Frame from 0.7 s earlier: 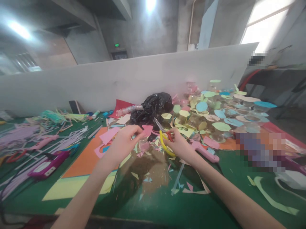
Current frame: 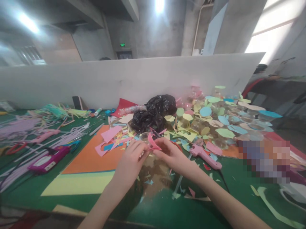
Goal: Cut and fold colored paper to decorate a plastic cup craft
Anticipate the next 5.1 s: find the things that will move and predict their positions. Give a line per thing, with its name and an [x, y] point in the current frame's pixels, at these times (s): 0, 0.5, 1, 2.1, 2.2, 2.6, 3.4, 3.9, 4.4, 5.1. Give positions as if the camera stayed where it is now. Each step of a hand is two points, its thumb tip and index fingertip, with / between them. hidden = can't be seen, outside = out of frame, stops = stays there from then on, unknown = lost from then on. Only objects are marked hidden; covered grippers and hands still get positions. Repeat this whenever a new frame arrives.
pink paper cutout: [153, 142] [149, 149] [150, 155] [150, 166] [150, 166] [151, 169] [133, 158] stops
pink hot glue gun: [203, 155] [203, 155] [203, 155] [203, 155] [203, 155] [203, 155] [200, 151] [205, 145] [185, 130] [168, 141]
left hand: [149, 150]/[148, 154] [150, 155]/[145, 160] [141, 153]/[138, 152] [140, 164]/[138, 171] [140, 164]/[139, 170] [140, 165]/[140, 171] [125, 158]/[123, 161] [123, 159]/[122, 164] stops
right hand: [155, 149]/[153, 145] [154, 152]/[150, 149] [154, 153]/[153, 155] [153, 152]/[165, 160] [153, 152]/[164, 161] [154, 151]/[155, 160] [207, 159]/[206, 155] [206, 150]/[206, 145] [184, 139]/[191, 148] [166, 149]/[177, 162]

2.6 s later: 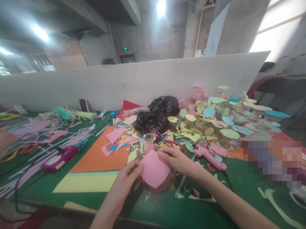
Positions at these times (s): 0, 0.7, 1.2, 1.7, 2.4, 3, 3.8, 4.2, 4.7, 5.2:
pink paper cutout: [154, 169] [138, 158] [137, 159] stops
pink hot glue gun: [207, 155] [204, 152] [210, 146] [191, 130] [174, 140] [173, 141] [173, 141] [174, 141] [174, 137] [169, 133]
left hand: [144, 164]/[144, 170] [129, 158]/[128, 161] [127, 158]/[127, 163] stops
right hand: [157, 151]/[159, 160] [211, 160]/[210, 155] [210, 151]/[210, 146] [187, 139]/[194, 149] [170, 149]/[181, 162] [169, 148]/[180, 160] [170, 147]/[180, 158] [170, 148]/[181, 157] [170, 144]/[178, 154] [165, 140]/[172, 147]

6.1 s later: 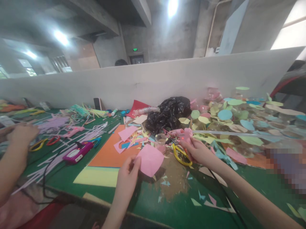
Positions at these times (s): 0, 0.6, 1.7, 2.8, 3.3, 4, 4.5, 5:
pink paper cutout: [151, 160] [149, 160] [150, 160] [150, 160] [150, 160] [151, 156] [160, 129] [160, 135]
pink hot glue gun: [184, 135] [178, 134] [172, 135] [174, 139] [176, 140] [217, 155] [215, 160] [215, 160]
left hand: [141, 157]/[141, 162] [140, 158]/[141, 162] [141, 157]/[141, 161] [140, 158]/[141, 162] [140, 157]/[141, 161] [139, 153]/[139, 155] [150, 126]/[149, 128] [151, 130]/[152, 131]
right hand: [179, 142]/[186, 147] [175, 140]/[184, 147] [170, 142]/[178, 147] [173, 146]/[184, 154] [175, 147]/[188, 156] [221, 160]/[220, 160] [175, 128]/[177, 138] [170, 132]/[177, 140]

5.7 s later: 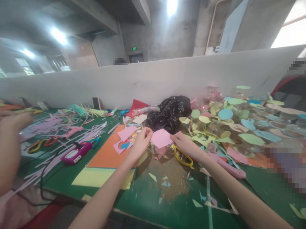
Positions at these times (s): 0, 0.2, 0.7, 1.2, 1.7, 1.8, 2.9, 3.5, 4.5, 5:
pink paper cutout: [161, 138] [161, 139] [157, 138] [169, 137] stops
left hand: [152, 132]/[153, 135] [152, 132]/[153, 135] [152, 132]/[153, 135] [143, 126]/[146, 131] [171, 148]/[170, 134] [171, 149]/[170, 133] [170, 147]/[169, 129] [172, 148]/[171, 131] [170, 150]/[171, 136] [166, 144]/[170, 136]
right hand: [170, 136]/[176, 143] [171, 136]/[176, 144] [158, 141]/[157, 129] [164, 136]/[163, 123] [187, 121]/[182, 111] [187, 121]/[182, 111] [189, 129]/[188, 119] [187, 131]/[187, 122] [185, 136]/[180, 132] [185, 135]/[182, 128]

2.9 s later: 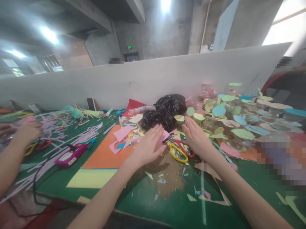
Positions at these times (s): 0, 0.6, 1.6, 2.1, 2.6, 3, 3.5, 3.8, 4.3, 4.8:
left hand: [165, 146]/[164, 128] [167, 147]/[166, 130] [166, 148]/[166, 135] [161, 143]/[165, 135] [168, 148]/[166, 130] [170, 148]/[167, 128] [171, 146]/[168, 127] [169, 144]/[167, 128] [167, 141]/[165, 126] [168, 144]/[166, 128]
right hand: [183, 126]/[183, 117] [181, 129]/[182, 120] [180, 134]/[175, 130] [179, 132]/[177, 126] stops

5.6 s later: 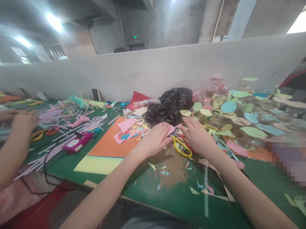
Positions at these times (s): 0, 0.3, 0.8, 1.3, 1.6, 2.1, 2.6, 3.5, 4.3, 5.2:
left hand: [173, 138]/[172, 123] [174, 138]/[172, 125] [172, 138]/[172, 124] [166, 137]/[173, 131] [171, 141]/[172, 124] [174, 142]/[172, 123] [173, 141]/[172, 123] [173, 142]/[173, 128] [164, 131]/[164, 117] [150, 125]/[152, 125]
right hand: [182, 130]/[179, 123] [181, 131]/[180, 125] [181, 130]/[180, 125] [182, 130]/[180, 124] [181, 130]/[180, 125] [181, 129]/[180, 124] [181, 129]/[180, 123] [182, 130]/[180, 125] [181, 130]/[180, 124] [186, 135]/[187, 137]

